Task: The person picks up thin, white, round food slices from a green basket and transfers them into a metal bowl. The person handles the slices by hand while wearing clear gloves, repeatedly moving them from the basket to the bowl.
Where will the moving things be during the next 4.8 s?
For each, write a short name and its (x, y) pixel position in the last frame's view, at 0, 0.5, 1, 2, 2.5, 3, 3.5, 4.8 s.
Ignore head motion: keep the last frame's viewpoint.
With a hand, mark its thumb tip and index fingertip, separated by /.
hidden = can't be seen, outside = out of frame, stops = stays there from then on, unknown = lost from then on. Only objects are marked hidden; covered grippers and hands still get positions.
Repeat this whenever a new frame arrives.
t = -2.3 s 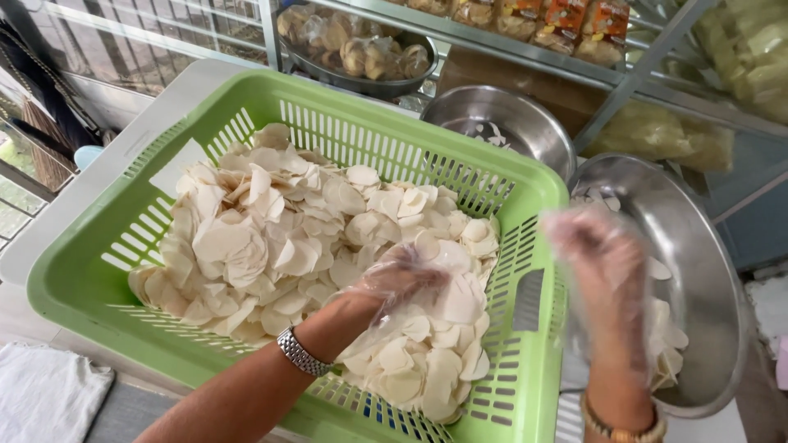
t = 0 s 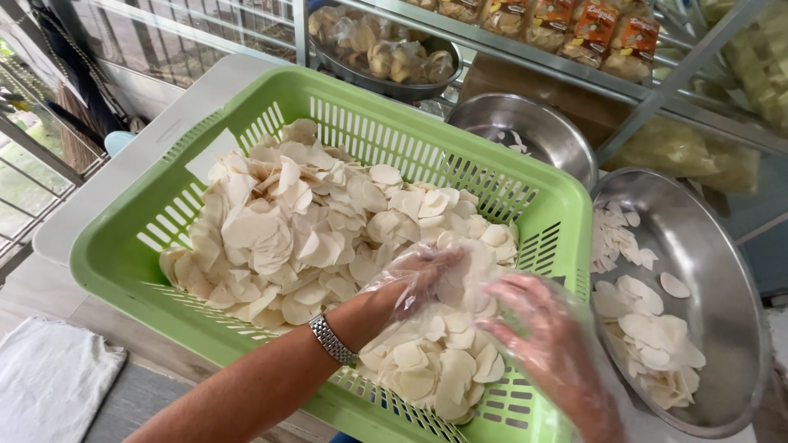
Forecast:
handful of white slices: (468, 277) (465, 280) (475, 297) (483, 301) (473, 297) (480, 300) (478, 317) (478, 282)
round white slice: hidden (481, 295) (503, 293) hidden hidden hidden hidden hidden
left hand: (459, 254)/(466, 260) (444, 266)/(464, 258) (464, 304)/(457, 284) (475, 273)/(481, 292) (472, 287)/(476, 295) (462, 246)/(491, 280) (489, 271)/(482, 293) (460, 262)/(453, 251)
right hand: (487, 320)/(491, 283) (516, 293)/(509, 283) (527, 299)/(519, 267) (693, 315)/(703, 305) (505, 328)/(498, 310) (680, 335)/(686, 334) (516, 276)/(507, 268) (526, 284)/(526, 262)

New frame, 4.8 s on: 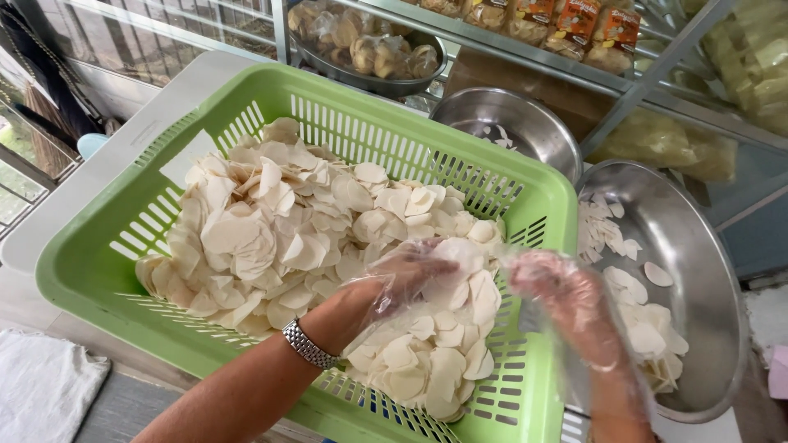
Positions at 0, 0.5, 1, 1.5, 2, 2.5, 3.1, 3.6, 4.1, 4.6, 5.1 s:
handful of white slices: (468, 281) (460, 284) (462, 280) (423, 249) (442, 270) (458, 292) (447, 295) (432, 281) (441, 287) (449, 304) (448, 305)
left hand: (448, 261)/(442, 249) (456, 269)/(460, 255) (458, 284)/(452, 255) (422, 251)/(394, 235) (421, 224)/(432, 251) (445, 299)/(442, 291) (436, 295)/(434, 262) (407, 228)/(442, 276) (408, 216)/(463, 268) (441, 256)/(468, 288) (442, 287)/(454, 294)
right hand: (515, 281)/(514, 259) (486, 299)/(484, 282) (505, 273)/(497, 269) (548, 112)/(548, 122) (467, 263)/(456, 242) (483, 293)/(467, 266) (640, 201)/(646, 204) (608, 201)/(603, 213) (446, 294)/(445, 246) (456, 279)/(453, 261) (480, 262)/(471, 251)

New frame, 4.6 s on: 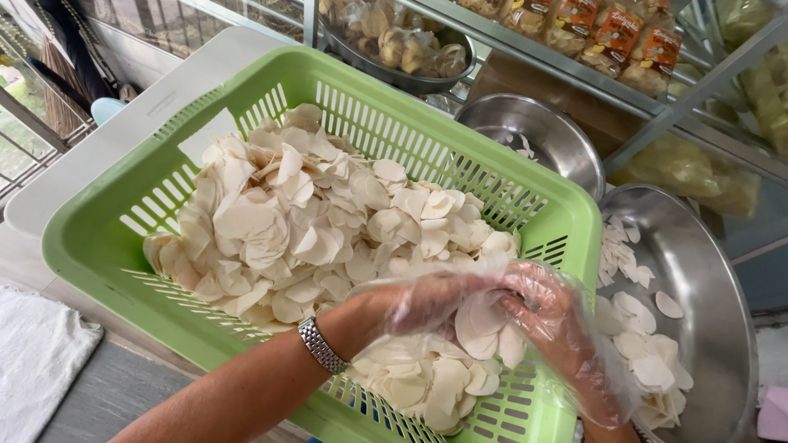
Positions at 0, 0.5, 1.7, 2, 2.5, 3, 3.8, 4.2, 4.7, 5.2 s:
handful of white slices: (488, 322) (485, 322) (462, 305) (462, 302) (463, 313) (473, 328) (469, 325) (479, 307) (466, 318) (467, 323)
oval white slice: hidden hidden (518, 289) (513, 289) (491, 293) (483, 302) (529, 313) (657, 363) (650, 366) (650, 366)
left hand: (489, 274)/(508, 308) (486, 305)/(493, 312) (468, 282)/(462, 280) (471, 272)/(468, 280) (476, 291)/(472, 283) (468, 326)/(476, 311) (456, 352)/(472, 314) (478, 298)/(484, 290) (461, 350)/(481, 309) (458, 346)/(468, 337)
right hand: (495, 296)/(493, 278) (519, 282)/(510, 269) (548, 287)/(554, 273) (533, 287)/(528, 283) (503, 315)/(495, 277) (509, 303)/(504, 294) (556, 302)/(542, 304) (680, 361)/(692, 349) (500, 319)/(495, 295) (495, 306)/(491, 291)

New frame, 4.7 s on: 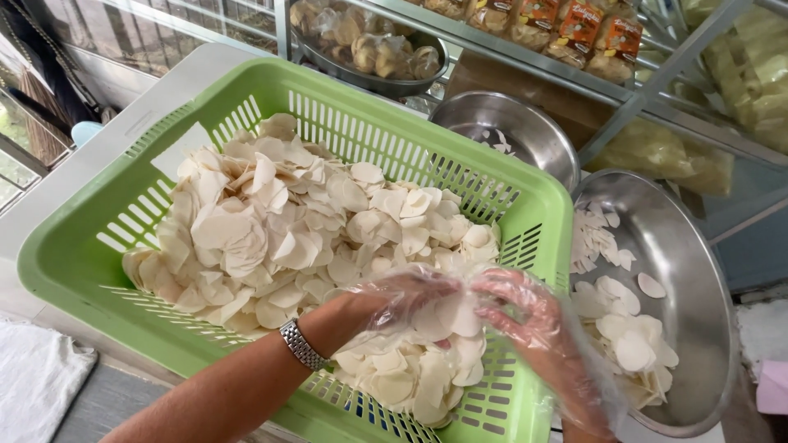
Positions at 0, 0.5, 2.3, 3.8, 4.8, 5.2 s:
handful of white slices: (451, 315) (452, 320) (469, 304) (465, 303) (457, 288) (453, 279)
left hand: (447, 347)/(466, 305) (443, 343)/(452, 333) (436, 238)/(480, 274) (465, 326)/(482, 286) (452, 301)/(454, 268) (452, 290)/(463, 271)
right hand: (483, 314)/(477, 290) (480, 302)/(474, 287) (633, 321)/(648, 319) (501, 311)/(498, 299) (527, 297)/(527, 293) (512, 291)/(516, 281)

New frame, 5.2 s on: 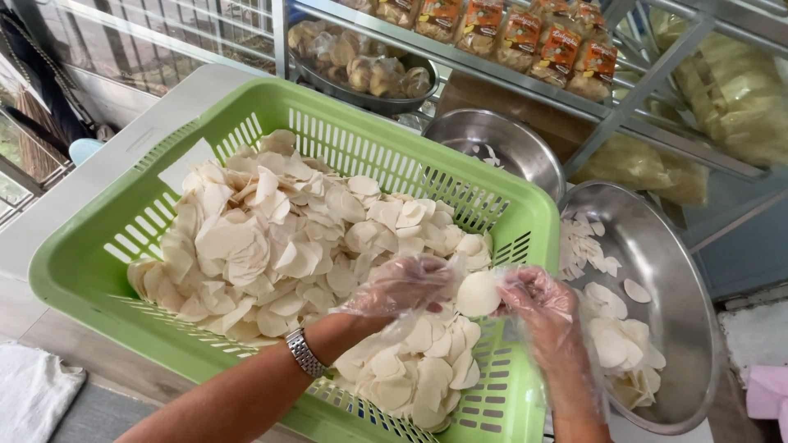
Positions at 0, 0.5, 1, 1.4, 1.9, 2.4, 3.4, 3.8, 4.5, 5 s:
handful of white slices: (446, 281) (446, 292) (464, 295) (462, 290) (465, 289) (466, 301) (452, 285) (445, 282) hidden hidden
round white slice: (478, 293) (466, 288) (471, 297) (474, 288) (631, 334) hidden hidden hidden hidden hidden
thin white slice: hidden hidden hidden hidden hidden hidden hidden hidden (459, 296) (483, 310)
left hand: (445, 291)/(455, 272) (450, 304)/(441, 295) (457, 324)/(454, 322) (462, 296)/(462, 300) (458, 279)/(453, 279) (460, 289)/(457, 287) (457, 287)/(454, 290) (450, 287)/(459, 273) (455, 261)/(480, 290) (471, 298)/(465, 306)
right hand: (502, 290)/(506, 281) (479, 301)/(476, 285) (485, 295)/(492, 286) (475, 299)/(484, 280) (647, 341)/(649, 332) (506, 306)/(507, 277) (589, 335)/(597, 309) (578, 337)/(588, 316) (464, 319)/(470, 287) (498, 302)/(494, 303)

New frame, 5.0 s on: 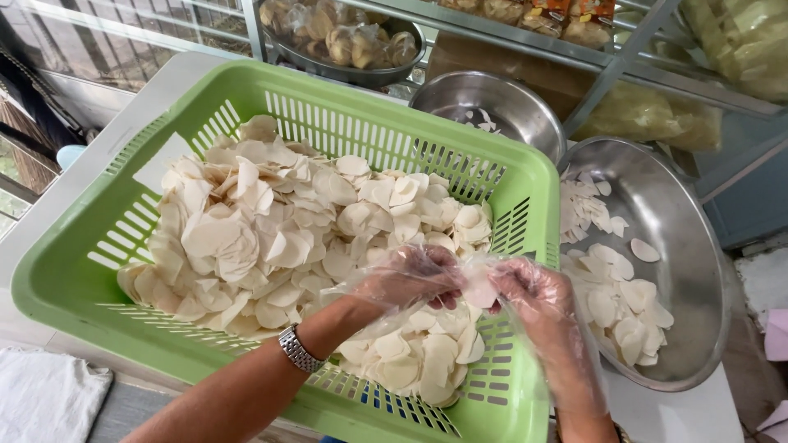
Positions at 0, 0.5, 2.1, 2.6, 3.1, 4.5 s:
second handful of white slices: hidden hidden (423, 341) (401, 336) (400, 329) (487, 281)
left hand: (465, 278)/(460, 286) (419, 251)/(430, 258) (396, 308)/(409, 293) (425, 323)/(435, 291) (445, 338)/(441, 296) (510, 285)/(494, 250)
right hand: (494, 278)/(490, 280) (662, 290)/(667, 282) (661, 310)/(658, 305) (667, 297)/(664, 303) (646, 292)/(641, 292) (520, 214)/(469, 227)

